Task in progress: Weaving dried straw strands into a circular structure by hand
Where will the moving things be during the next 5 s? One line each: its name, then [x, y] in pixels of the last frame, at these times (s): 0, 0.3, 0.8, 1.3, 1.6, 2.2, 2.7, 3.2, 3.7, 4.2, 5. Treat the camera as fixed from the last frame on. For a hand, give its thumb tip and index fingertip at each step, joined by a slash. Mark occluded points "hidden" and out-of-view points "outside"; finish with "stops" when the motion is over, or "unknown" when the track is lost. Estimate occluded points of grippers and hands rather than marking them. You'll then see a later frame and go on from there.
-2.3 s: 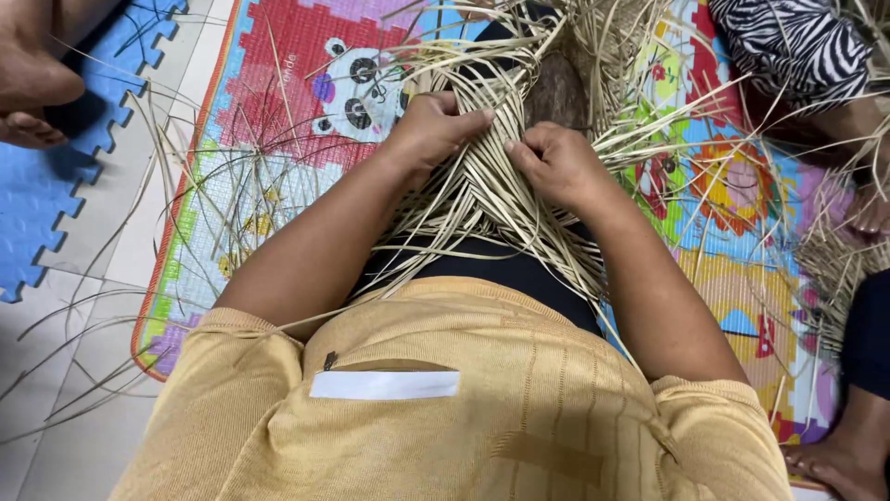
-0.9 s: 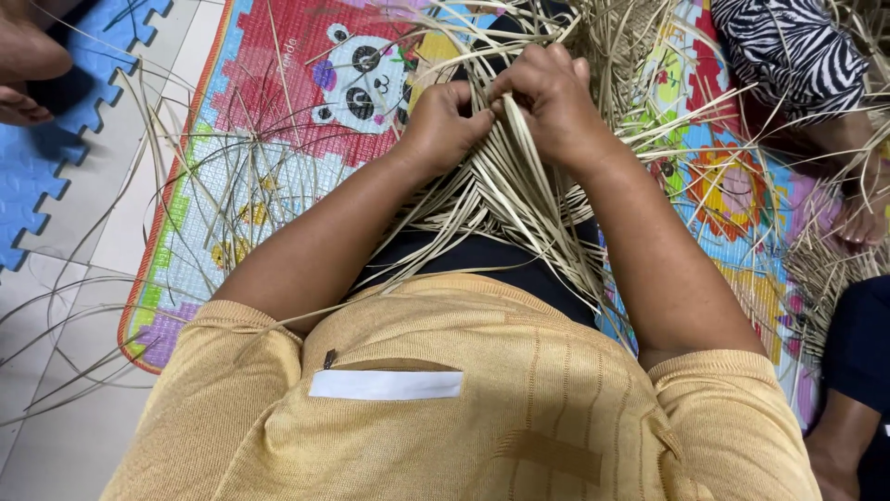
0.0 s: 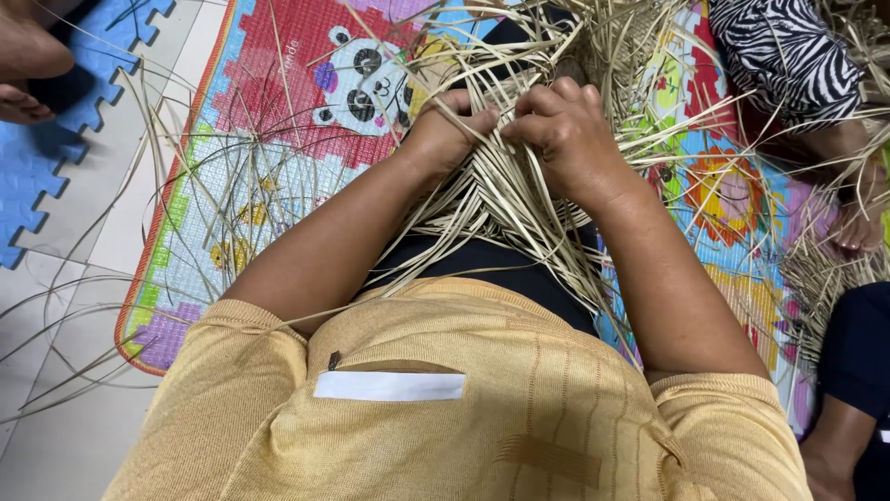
left hand: [494, 116]/[495, 117] [493, 127]/[502, 115] [507, 105]/[501, 114] [499, 112]/[498, 114] [506, 114]/[509, 106] [501, 110]/[503, 108] [515, 96]/[514, 92] outside [482, 138]/[475, 141] [471, 136]/[474, 132] [473, 143]/[475, 147]
right hand: [506, 143]/[503, 139] [500, 107]/[500, 115] [507, 99]/[507, 93] [518, 122]/[508, 126] [508, 85]/[503, 77] [533, 116]/[516, 116] [507, 113]/[506, 117] [552, 208]/[537, 215] [525, 155]/[545, 177] [521, 164]/[545, 155] [517, 130]/[486, 146]

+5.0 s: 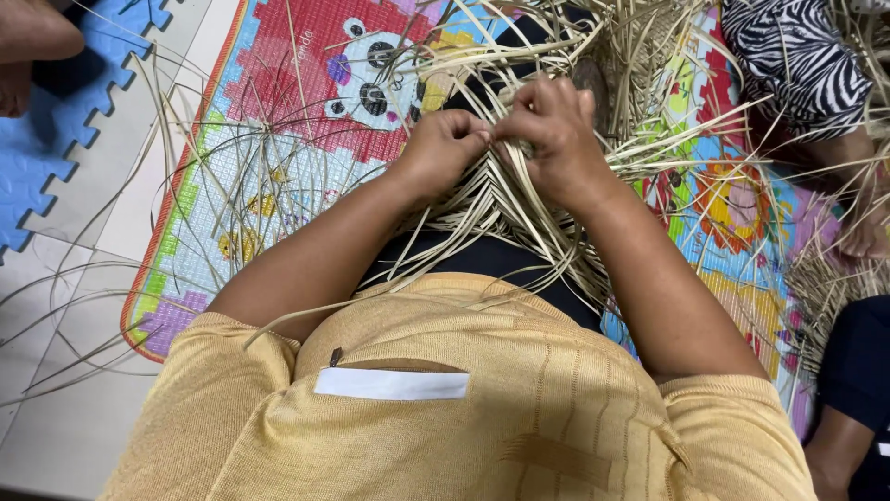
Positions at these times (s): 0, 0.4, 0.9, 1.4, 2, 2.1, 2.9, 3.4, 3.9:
woven straw piece around a dark oval form: [540, 139] [535, 140] [541, 142] [543, 139] [542, 151] [537, 149] [542, 158] stops
left hand: [484, 139]/[486, 144] [489, 137]/[491, 139] [485, 138]/[491, 139] [487, 138]/[488, 139] [486, 127]/[485, 136] [482, 136]/[490, 127] [490, 135]/[495, 126] [502, 120]/[500, 118] [499, 119]/[497, 113]
right hand: [529, 127]/[497, 143] [510, 145]/[499, 147] [506, 121]/[493, 128] [501, 137]/[503, 143] [508, 104]/[492, 99] [504, 116]/[499, 117] [504, 105]/[500, 116] [507, 110]/[506, 98] [506, 134]/[510, 135]

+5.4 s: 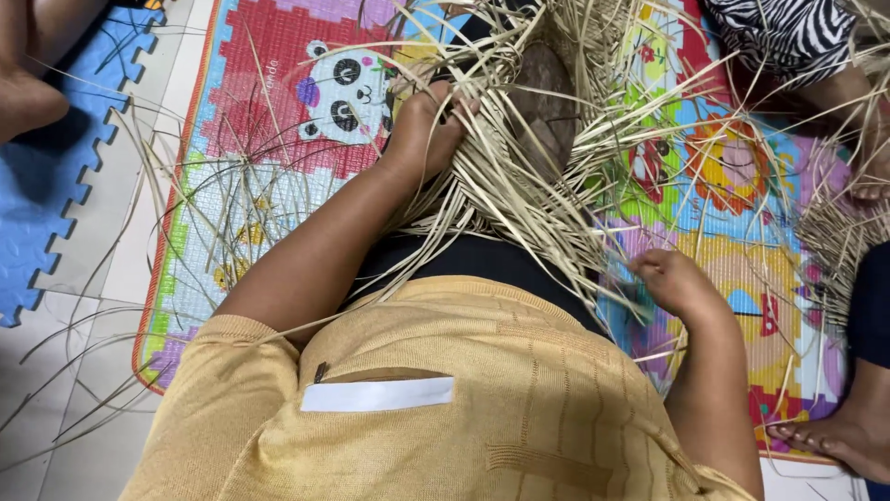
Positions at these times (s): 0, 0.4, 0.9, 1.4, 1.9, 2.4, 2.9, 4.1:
woven straw piece around a dark oval form: [521, 139] [525, 127] [533, 131] [516, 128] [530, 139] [525, 145] [532, 141] [541, 149]
left hand: [467, 113]/[472, 112] [477, 108]/[473, 110] outside/[291, 19] [552, 222]/[569, 180] [542, 203]/[523, 204] [534, 207]/[514, 213] [558, 250]/[559, 237] [566, 228]/[562, 220]
right hand: [642, 271]/[634, 271] [516, 166]/[544, 120] [522, 177]/[541, 155] [525, 233]/[511, 218] [654, 235]/[640, 237] [682, 223]/[674, 226] [527, 128]/[537, 105] [604, 233]/[594, 228]

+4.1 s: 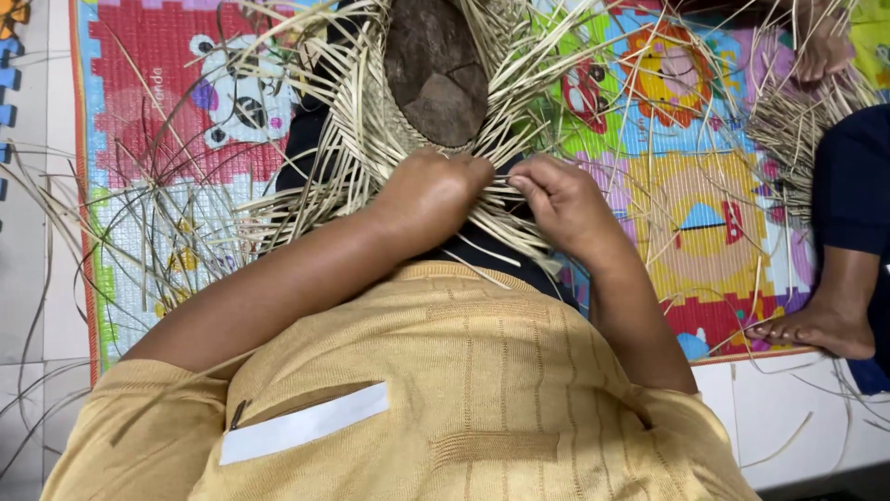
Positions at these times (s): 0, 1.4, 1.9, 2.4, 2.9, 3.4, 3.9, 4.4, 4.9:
thin dark straw strand: hidden [568, 159] [516, 145] [436, 122] [358, 125] [330, 141] hidden hidden hidden
left hand: [480, 187]/[475, 179] [441, 175]/[453, 178] [437, 195]/[445, 201] [449, 154]/[442, 139] [213, 169]/[214, 189] [70, 241]/[71, 249] [210, 317]/[206, 329] [221, 335]/[211, 355] [196, 301]/[183, 316]
right hand: [518, 183]/[507, 180] [590, 156]/[584, 151] [733, 108]/[722, 111] [473, 149]/[458, 119] [488, 99]/[483, 96] [604, 74]/[597, 68] [611, 190]/[609, 180] [570, 184]/[574, 191] [610, 177]/[609, 174]

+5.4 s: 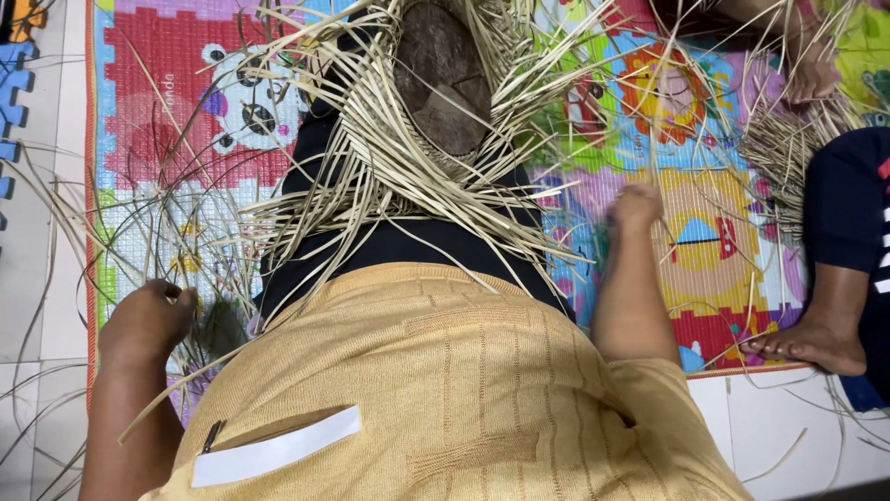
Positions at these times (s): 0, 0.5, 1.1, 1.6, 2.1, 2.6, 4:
long flat pale straw strand: [654, 122] [685, 200] [511, 131] [434, 156] hidden hidden [257, 230]
left hand: [189, 294]/[177, 305] [193, 229]/[196, 206] [421, 190]/[435, 197] [210, 178]/[221, 192] [182, 214]/[205, 223] [411, 206]/[385, 208] outside
right hand: [631, 191]/[624, 184] [812, 132]/[816, 113] [595, 100]/[589, 82] [686, 130]/[673, 126] [753, 183]/[832, 177] [410, 199]/[400, 184] [678, 217]/[669, 221]

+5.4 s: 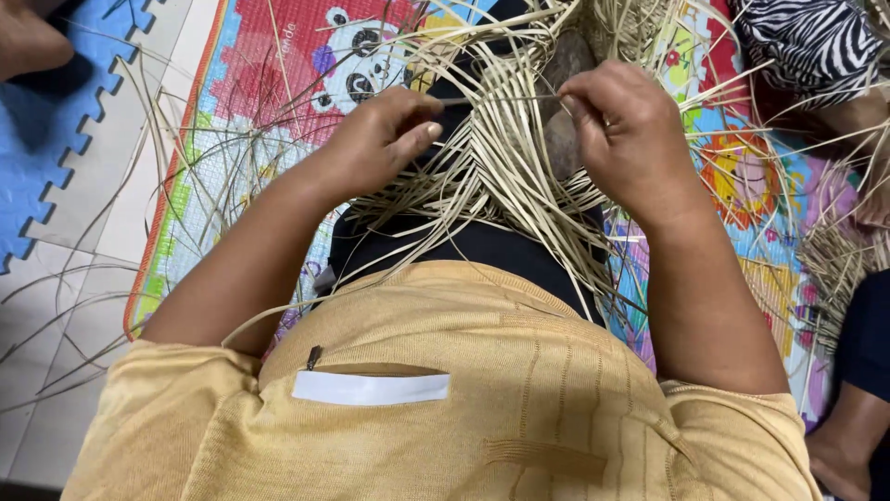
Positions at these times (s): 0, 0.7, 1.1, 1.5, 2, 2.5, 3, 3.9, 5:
woven straw piece around a dark oval form: [535, 136] [545, 109] [539, 114] [533, 114] [541, 105] [532, 131] [528, 136] stops
long flat pale straw strand: [498, 99] [469, 148] hidden hidden hidden hidden hidden hidden hidden
left hand: [433, 130]/[438, 122] [434, 150]/[443, 155] [328, 188]/[343, 201] [337, 200]/[351, 216] [349, 214]/[353, 225] [342, 215]/[348, 228] [340, 210]/[333, 218] [488, 92]/[479, 90] [480, 98]/[479, 97]
right hand: [569, 102]/[564, 98] [513, 190]/[516, 191] [532, 187]/[522, 184] [428, 189]/[429, 186] [420, 169]/[425, 166] [527, 60]/[525, 58] [532, 60]/[531, 58] [529, 66]/[528, 61] [523, 101]/[522, 100]

